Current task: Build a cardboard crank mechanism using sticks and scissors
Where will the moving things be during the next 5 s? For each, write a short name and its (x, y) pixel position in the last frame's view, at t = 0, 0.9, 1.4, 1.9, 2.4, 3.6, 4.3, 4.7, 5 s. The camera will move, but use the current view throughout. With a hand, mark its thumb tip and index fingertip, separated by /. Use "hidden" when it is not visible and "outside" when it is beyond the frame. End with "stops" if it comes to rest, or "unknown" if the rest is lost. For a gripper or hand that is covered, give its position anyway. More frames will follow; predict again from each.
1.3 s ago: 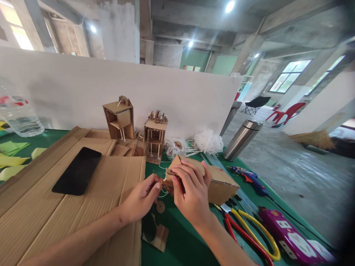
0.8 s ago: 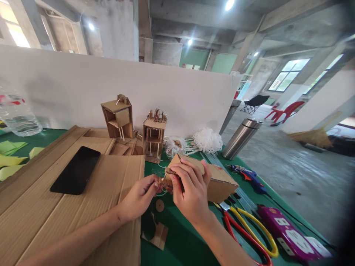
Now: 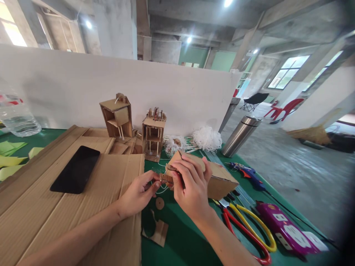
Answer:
long cardboard box with string mechanism: (209, 177) (191, 180) stops
small cardboard disc: (160, 202) (158, 207) (164, 181) (165, 185) (167, 184) (165, 186) (167, 181) (165, 180) (155, 165)
short wooden stick: (160, 180) (159, 184) (159, 186) (160, 186) (163, 184) (158, 185) (158, 180) (160, 180) (155, 168)
left hand: (159, 180)/(160, 187) (147, 171)/(150, 173) (156, 185)/(158, 190) (156, 185)/(160, 189) (157, 184)/(162, 182) (151, 186)/(156, 185) (152, 181)/(156, 184) (153, 180)/(160, 181) (150, 174)/(153, 176)
right hand: (176, 170)/(171, 167) (163, 212)/(161, 208) (167, 186)/(163, 173) (168, 191)/(162, 178) (171, 190)/(165, 178) (170, 188)/(160, 179) (171, 187)/(165, 174) (170, 185)/(165, 174) (165, 186)/(166, 170)

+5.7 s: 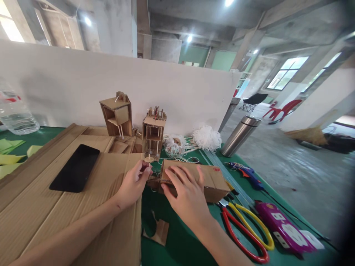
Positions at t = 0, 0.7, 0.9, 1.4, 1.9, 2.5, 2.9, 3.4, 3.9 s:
small cardboard disc: (149, 159) (146, 159) (153, 162) (156, 162) (158, 163) stops
short wooden stick: (149, 162) (146, 162) (152, 165) (155, 166) (156, 167) (156, 169) stops
left hand: (150, 167)/(150, 170) (147, 166)/(148, 172) (150, 170)/(151, 174) (152, 170)/(154, 170) (151, 170)/(154, 169) (151, 171)/(154, 171) (151, 171)/(154, 171) (152, 172)/(154, 171) (154, 173)/(154, 172)
right hand: (166, 181)/(164, 172) (166, 164)/(169, 165) (169, 160)/(174, 164) (167, 164)/(168, 163) (167, 163)/(168, 164) (167, 163)/(168, 163) (167, 163)/(166, 161) stops

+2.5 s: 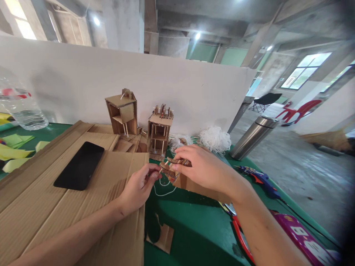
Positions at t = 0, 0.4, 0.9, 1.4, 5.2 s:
small cardboard disc: (165, 166) (164, 166) (164, 166) (163, 166) (159, 171)

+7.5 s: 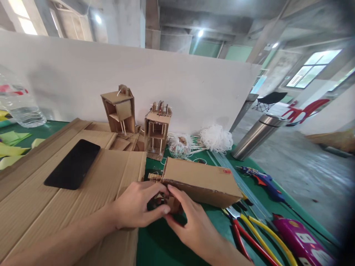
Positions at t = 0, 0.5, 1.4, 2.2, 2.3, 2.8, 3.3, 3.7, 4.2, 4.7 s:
cardboard scrap with round cutout: (172, 205) (172, 205) hidden (177, 225) (175, 226) (168, 227) (167, 227) (168, 226) (167, 226) (172, 210)
left hand: (164, 205)/(166, 198) (162, 198)/(164, 201) (164, 200)/(165, 208) (156, 193)/(155, 200) (157, 194)/(156, 200) (163, 200)/(165, 202) (168, 214)/(176, 199) (167, 243)/(163, 220) (158, 237)/(166, 219) (157, 217)/(162, 217)
right hand: (168, 212)/(165, 188) (166, 215)/(164, 192) (172, 205)/(169, 210) (175, 217)/(173, 220) (174, 217)/(172, 220) (168, 212)/(165, 215) (168, 208)/(173, 217) (196, 145)/(198, 154) (181, 136)/(186, 139) (175, 218)/(176, 205)

